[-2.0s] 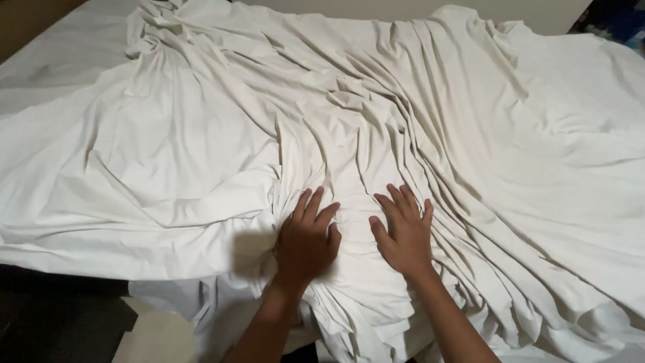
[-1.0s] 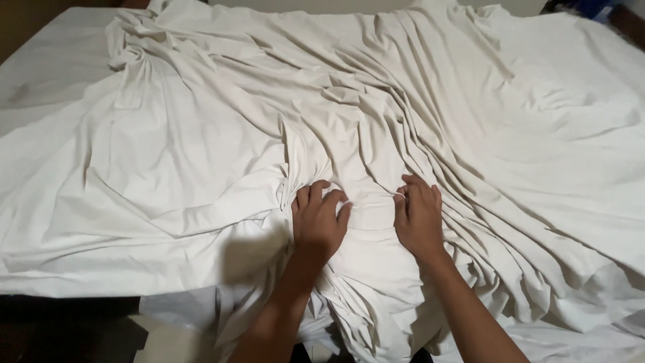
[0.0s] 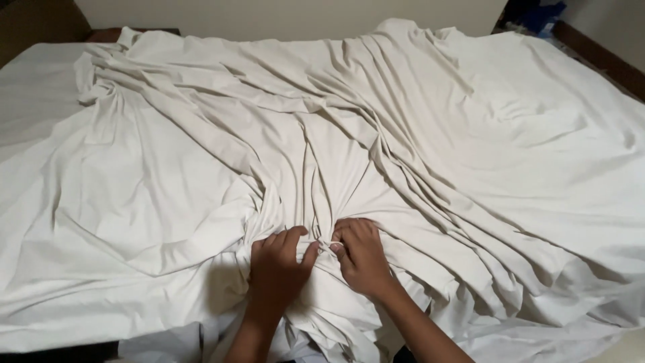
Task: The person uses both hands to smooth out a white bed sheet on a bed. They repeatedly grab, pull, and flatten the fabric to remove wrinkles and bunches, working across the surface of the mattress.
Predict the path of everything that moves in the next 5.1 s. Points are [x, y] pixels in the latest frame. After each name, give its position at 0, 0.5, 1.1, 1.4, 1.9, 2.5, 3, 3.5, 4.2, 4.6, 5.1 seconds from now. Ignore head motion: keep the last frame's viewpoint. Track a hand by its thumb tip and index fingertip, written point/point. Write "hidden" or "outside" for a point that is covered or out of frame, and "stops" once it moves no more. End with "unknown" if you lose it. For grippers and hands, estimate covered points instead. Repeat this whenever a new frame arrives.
white bed sheet: [333, 176] [336, 173] [341, 172] [343, 175] [337, 176] [335, 176] [333, 181] [310, 179] [289, 187] [310, 188] [316, 184]
left hand: [315, 245]/[304, 233] [352, 246]/[335, 211] [359, 231]/[350, 227] [326, 244]/[313, 245] [365, 246]/[354, 213] [346, 249]/[338, 241] [334, 261]/[326, 246] [273, 268]/[274, 261] [248, 277]/[240, 263] [326, 266]/[319, 238] [305, 258]/[303, 254]
right hand: [333, 246]/[336, 241] [376, 217]/[370, 207] [390, 234]/[393, 226] [353, 243]/[355, 240] [390, 230]/[392, 209] [369, 243]/[370, 232] [351, 255]/[351, 233] [315, 266]/[310, 251] [289, 278]/[297, 256] [361, 248]/[362, 232] [340, 258]/[337, 257]

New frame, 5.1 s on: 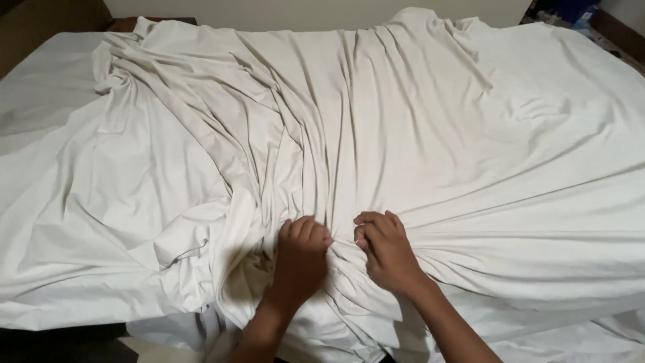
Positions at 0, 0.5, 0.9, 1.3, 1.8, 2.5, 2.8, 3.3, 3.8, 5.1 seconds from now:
white bed sheet: [343, 166] [344, 169] [346, 162] [350, 167] [344, 167] [350, 163] [343, 166] [316, 168] [281, 171] [222, 176]
left hand: [329, 239]/[327, 236] [356, 251]/[347, 221] [371, 238]/[367, 229] [390, 260]/[385, 235] [394, 255]/[392, 252] [314, 248]/[313, 230] [298, 251]/[296, 227] [249, 252]/[254, 248] [180, 275]/[174, 271] [97, 296]/[86, 293]
right hand: [364, 241]/[361, 240] [398, 236]/[392, 219] [417, 229]/[419, 227] [411, 245]/[411, 234] [408, 253]/[414, 250] [345, 258]/[347, 225] [313, 251]/[300, 236] [285, 242]/[282, 232] [222, 267]/[214, 258] [121, 278]/[110, 273]

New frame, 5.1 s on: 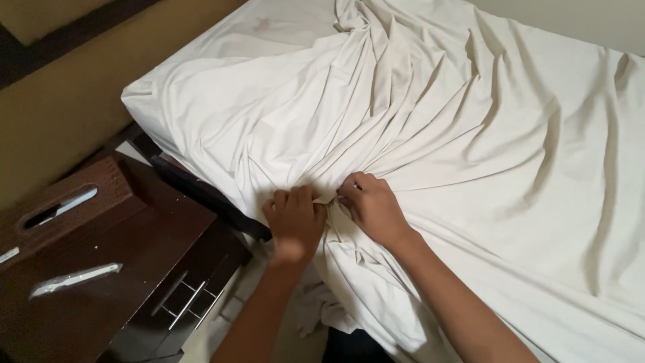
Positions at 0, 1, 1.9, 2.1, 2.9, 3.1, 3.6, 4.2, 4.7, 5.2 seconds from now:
white bed sheet: [489, 166] [563, 201] [596, 231] [595, 235] [602, 227] [610, 222] [611, 210] [615, 195] [625, 198] [616, 194]
left hand: [318, 204]/[313, 197] [506, 274]/[514, 244] [524, 313]/[524, 301] [516, 304]/[512, 305] [591, 320]/[597, 312] [588, 329]/[594, 325] [644, 354]/outside outside outside outside
right hand: [344, 203]/[340, 194] [563, 287]/[576, 266] [562, 326]/[568, 325] [558, 338]/[564, 336] [628, 345]/[635, 337] [631, 352]/[637, 349] outside outside outside outside

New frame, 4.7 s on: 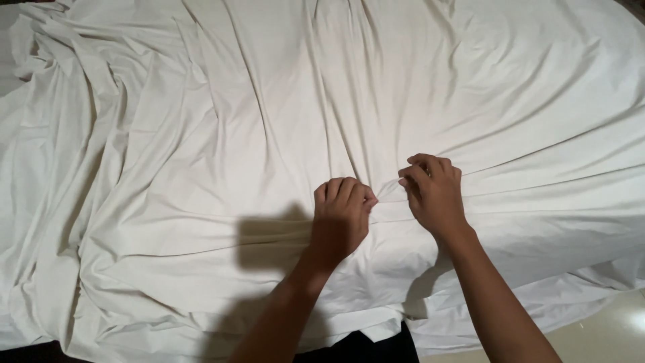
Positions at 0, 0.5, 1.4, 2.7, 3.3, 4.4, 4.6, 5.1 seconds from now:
white bed sheet: [302, 116] [297, 117] [289, 120] [275, 107] [289, 131] [293, 144] [296, 145] [289, 142]
left hand: [374, 200]/[369, 198] [371, 204]/[366, 202] [290, 206]/[273, 181] [254, 171]/[253, 169] [283, 205]/[267, 176] [299, 260]/[282, 215] [303, 263]/[282, 220] [305, 263]/[274, 220]
right hand: [403, 181]/[403, 176] [404, 182]/[405, 177] [314, 200]/[306, 175] [289, 158]/[285, 153] [289, 189]/[286, 161] [298, 253]/[297, 205] [299, 253]/[301, 207] [297, 247]/[303, 200]

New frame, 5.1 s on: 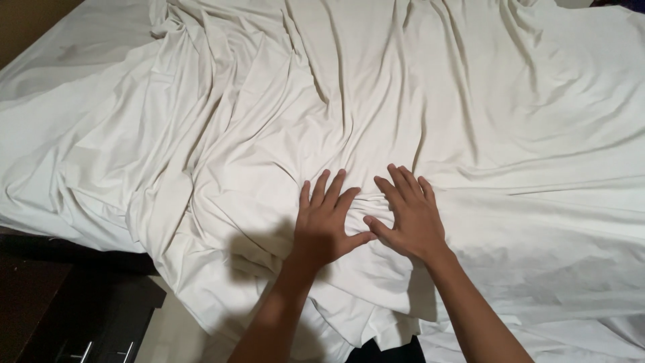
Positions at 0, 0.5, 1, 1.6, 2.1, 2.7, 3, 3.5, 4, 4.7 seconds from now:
white bed sheet: [378, 124] [375, 119] [367, 100] [347, 98] [333, 115] [336, 133] [338, 120] [350, 101] stops
left hand: [374, 234]/[354, 190] [349, 198]/[340, 166] [333, 156]/[317, 122] [336, 110]/[324, 85] [320, 102]/[309, 79] [313, 113]/[302, 90] [315, 102]/[304, 80] [319, 98]/[304, 82] [291, 105]/[265, 84] [200, 196]/[139, 158]
right hand: [367, 220]/[379, 179] [362, 200]/[382, 162] [366, 157]/[384, 129] [347, 118]/[361, 91] [340, 111]/[349, 89] [336, 116]/[340, 92] [336, 106]/[341, 82] [343, 99]/[347, 75] [327, 95]/[328, 62] [267, 161]/[252, 104]

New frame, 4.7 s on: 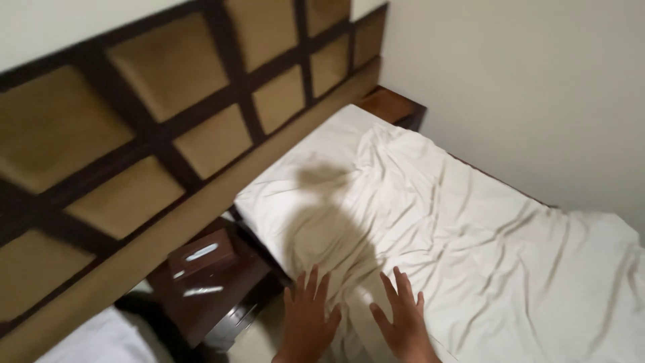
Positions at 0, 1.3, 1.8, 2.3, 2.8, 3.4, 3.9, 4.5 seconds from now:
left hand: [338, 308]/[326, 274] outside/[207, 358] outside/[276, 332] outside/[327, 327] [372, 357]/[357, 314] [362, 328]/[352, 289] [351, 308]/[343, 273] [329, 300]/[321, 266]
right hand: [373, 306]/[383, 272] [299, 360]/[299, 315] [355, 357]/[357, 313] [400, 360]/[406, 317] [425, 359]/[435, 320] [416, 331]/[428, 295] [403, 314]/[417, 283] [380, 307]/[396, 277]

